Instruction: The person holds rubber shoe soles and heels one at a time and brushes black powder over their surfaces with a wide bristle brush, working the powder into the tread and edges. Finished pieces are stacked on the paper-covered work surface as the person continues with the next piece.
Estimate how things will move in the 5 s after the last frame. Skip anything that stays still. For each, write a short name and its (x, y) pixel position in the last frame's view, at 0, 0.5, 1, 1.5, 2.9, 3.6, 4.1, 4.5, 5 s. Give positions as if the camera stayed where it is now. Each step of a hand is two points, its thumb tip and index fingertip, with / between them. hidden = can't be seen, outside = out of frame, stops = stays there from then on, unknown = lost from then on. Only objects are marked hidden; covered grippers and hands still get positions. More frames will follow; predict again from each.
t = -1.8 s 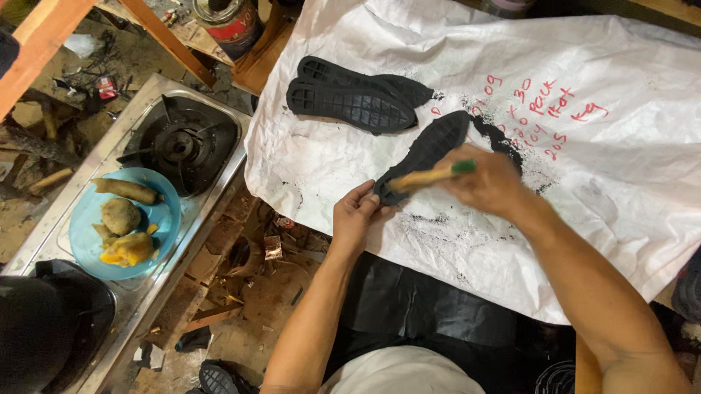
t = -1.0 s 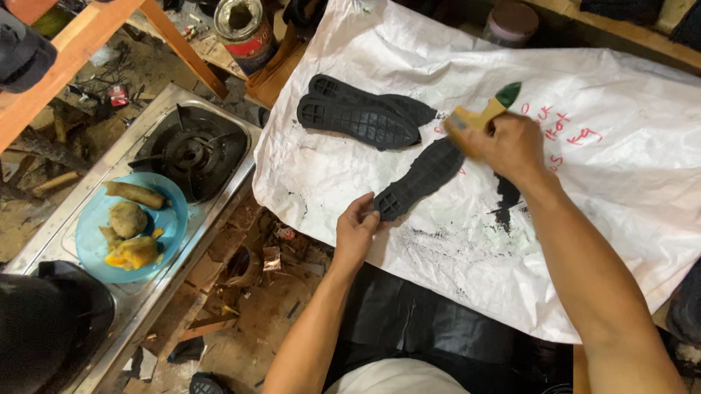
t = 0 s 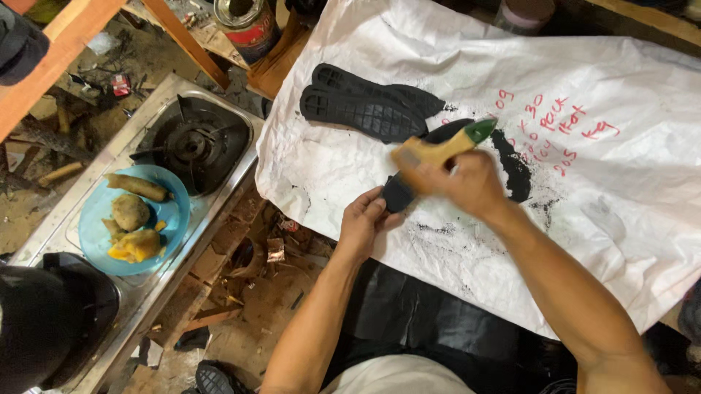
wide bristle brush with green-tipped wooden handle: (436, 154) (482, 113) (520, 119) (437, 188) (473, 163) (452, 164) (463, 174) (483, 182) (494, 186)
black rubber shoe sole: (425, 162) (423, 169) (415, 163) (431, 159) (661, 241) (682, 257) outside stops
left hand: (382, 200)/(386, 189) (382, 202)/(383, 189) (383, 188)/(382, 176) (383, 197)/(393, 184) (565, 240)/(588, 200) (623, 284)/(621, 265) (615, 276)/(630, 253) (382, 123)/(391, 93) (322, 134)/(327, 94)
right hand: (421, 166)/(423, 151) (465, 125)/(479, 127) (491, 132)/(494, 127) (428, 206)/(433, 191) (467, 180)/(476, 188) (442, 172)/(450, 183) (447, 182)/(459, 200) (468, 185)/(478, 195) (476, 189)/(487, 201)

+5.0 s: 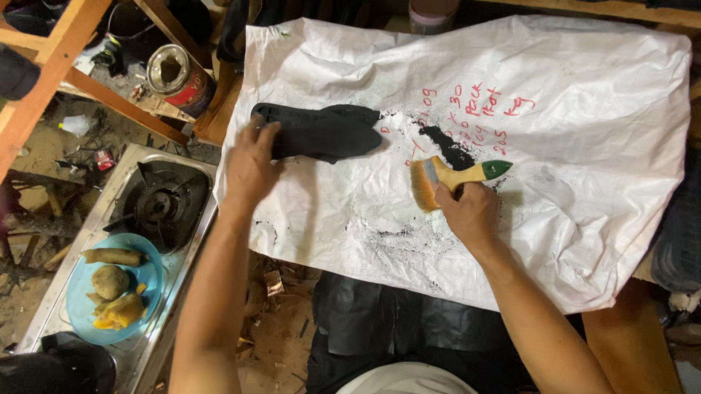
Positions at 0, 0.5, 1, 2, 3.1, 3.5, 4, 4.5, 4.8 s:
wide bristle brush with green-tipped wooden handle: (455, 177) (438, 156) (425, 115) (412, 182) (396, 182) (420, 131) (427, 127) (476, 99) (491, 111)
black rubber shoe sole: (318, 132) (378, 180) (388, 183) (399, 168) (396, 172) (382, 191) (380, 191) (378, 186) (379, 170)
left hand: (283, 166)/(278, 129) (353, 228)/(352, 203) (361, 230)/(364, 209) (370, 219)/(366, 197) (368, 226)/(355, 199) (359, 236)/(354, 211) (356, 232)/(353, 212) (355, 239)/(348, 209) (345, 208)/(342, 195)
right hand: (439, 184)/(453, 193) (417, 176)/(427, 177) (417, 127)/(432, 130) (401, 203)/(406, 192) (391, 187)/(403, 187) (407, 151)/(428, 151) (424, 131)/(441, 135) (457, 113)/(474, 118) (469, 123)/(479, 124)

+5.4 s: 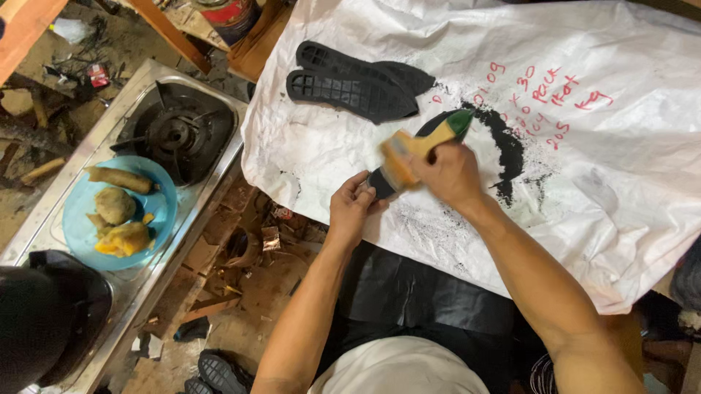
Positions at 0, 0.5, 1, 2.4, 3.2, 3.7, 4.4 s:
wide bristle brush with green-tipped wooden handle: (421, 147) (436, 137) (505, 100) (421, 170) (485, 92) (476, 135) (446, 135)
black rubber shoe sole: (418, 153) (410, 162) (418, 152) (411, 146) (403, 161) (387, 177) outside
left hand: (371, 190)/(369, 174) (370, 190)/(368, 174) (382, 192)/(375, 169) (364, 168)/(382, 177) (361, 185)/(373, 186) (358, 189)/(373, 162) (678, 245)/(693, 223)
right hand: (410, 162)/(417, 171) (431, 145)/(446, 144) (485, 112)/(496, 117) (410, 182)/(416, 172) (466, 105)/(481, 113) (453, 143)/(462, 167) (434, 148)/(439, 160)

